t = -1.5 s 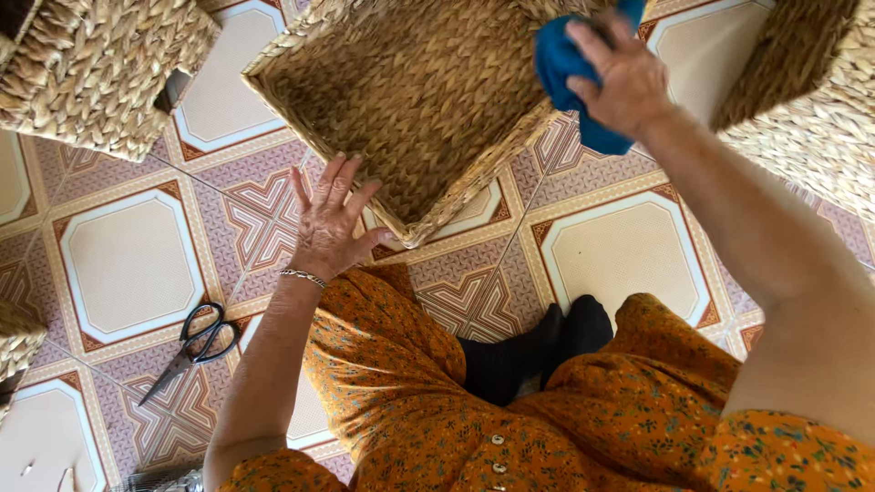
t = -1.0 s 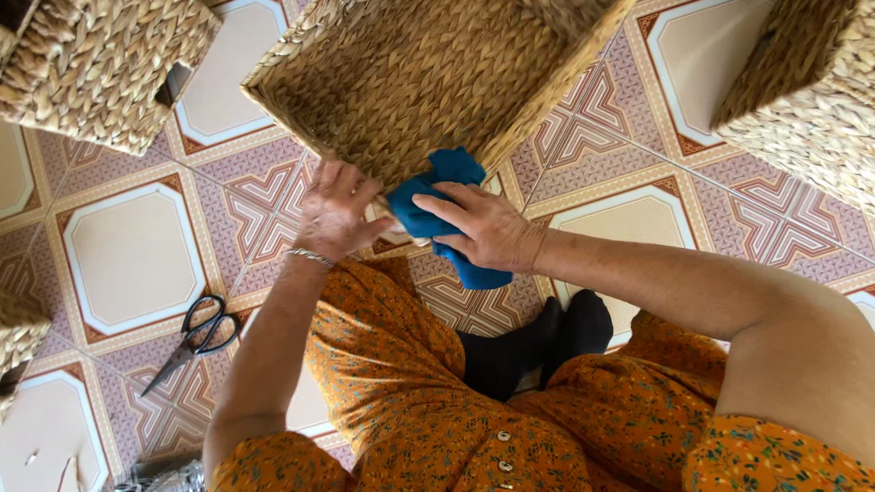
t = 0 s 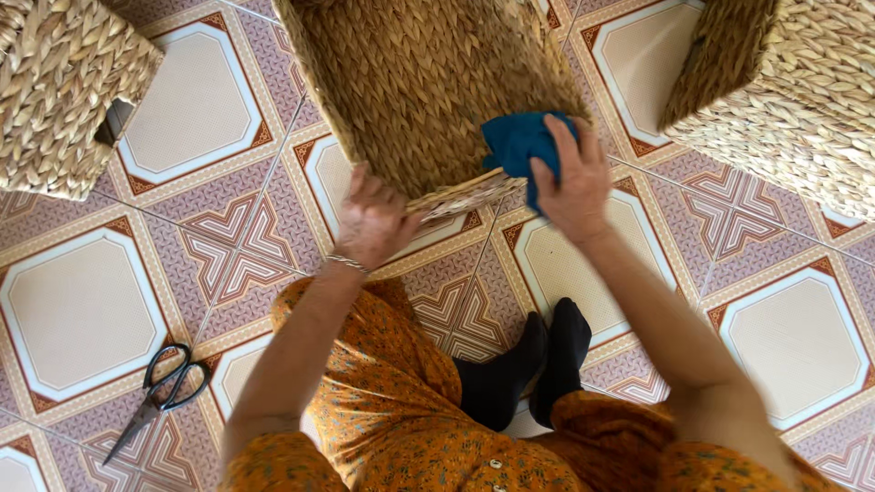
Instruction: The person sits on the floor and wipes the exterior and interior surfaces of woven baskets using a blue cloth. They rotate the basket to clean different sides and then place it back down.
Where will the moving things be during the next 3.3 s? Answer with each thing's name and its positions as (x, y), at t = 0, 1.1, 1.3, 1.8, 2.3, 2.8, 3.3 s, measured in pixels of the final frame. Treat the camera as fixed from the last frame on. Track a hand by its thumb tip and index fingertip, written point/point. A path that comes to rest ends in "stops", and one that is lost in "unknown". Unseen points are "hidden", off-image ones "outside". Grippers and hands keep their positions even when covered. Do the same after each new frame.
rectangular woven basket: (431, 79) (433, 61) (435, 59) (450, 76) (434, 86) (442, 76) (448, 89)
blue cloth: (526, 148) (671, 139) (644, 138) (448, 175) (567, 123) (437, 215) (496, 135)
left hand: (427, 208)/(402, 204) (531, 153)/(541, 143) (541, 153)/(540, 151) (440, 233)/(412, 162) (431, 235)/(391, 148) (425, 237)/(373, 153) (428, 236)/(375, 149)
right hand: (524, 161)/(537, 121) (703, 148)/(721, 134) (667, 141)/(694, 120) (445, 211)/(452, 179) (572, 126)/(593, 96) (454, 210)/(463, 178) (481, 178)/(492, 149)

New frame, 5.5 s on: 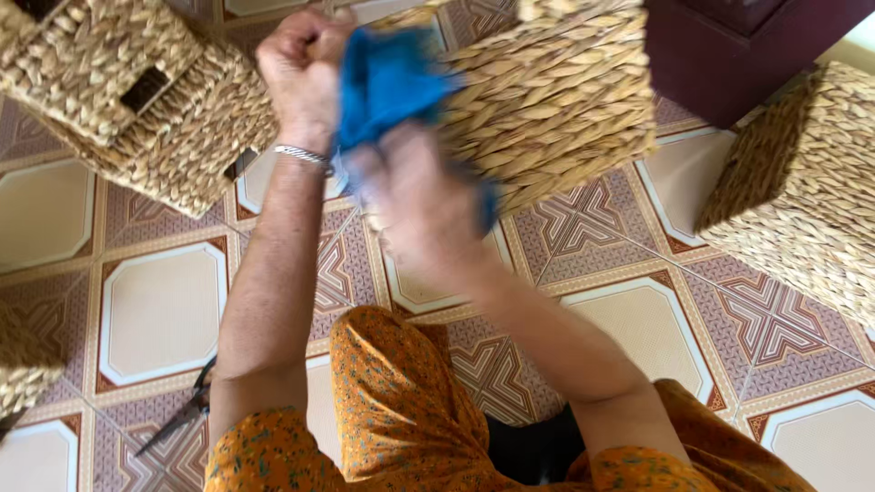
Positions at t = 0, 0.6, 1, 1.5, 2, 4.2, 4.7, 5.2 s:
rectangular woven basket: (506, 109) (481, 68) (485, 67) (478, 70) (484, 68) hidden hidden (470, 83)
blue cloth: (399, 102) (626, 19) (397, 79) (577, 20) (464, 64) hidden hidden (549, 20)
left hand: (340, 19)/(339, 51) outside/(376, 17) outside/(351, 27) outside/(368, 15) outside/(346, 32) unknown
right hand: (388, 155)/(393, 120) (608, 11)/outside (421, 130)/(405, 100) (556, 5)/outside (470, 73)/(488, 29) unknown

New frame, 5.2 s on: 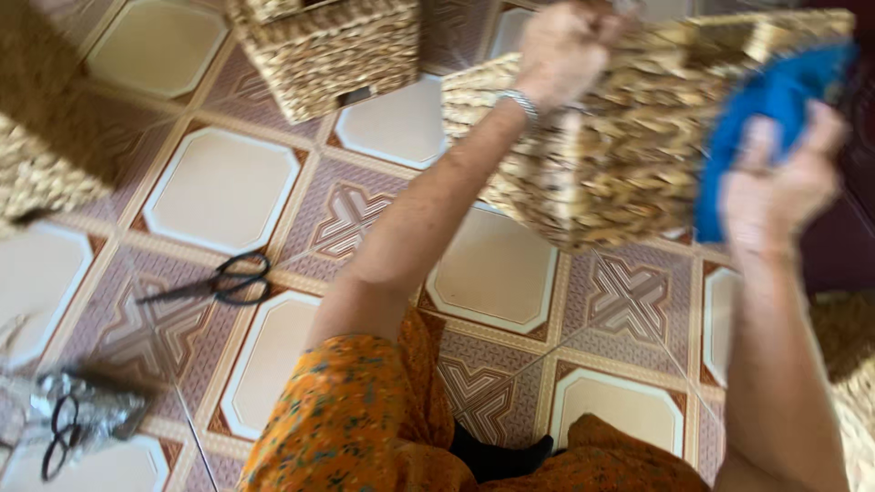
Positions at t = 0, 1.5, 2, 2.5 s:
black-handled scissors: (216, 284) (89, 342) outside outside
left hand: (632, 13)/(624, 24) (223, 322)/(186, 304) (102, 395)/(68, 393) (249, 269)/(243, 255)

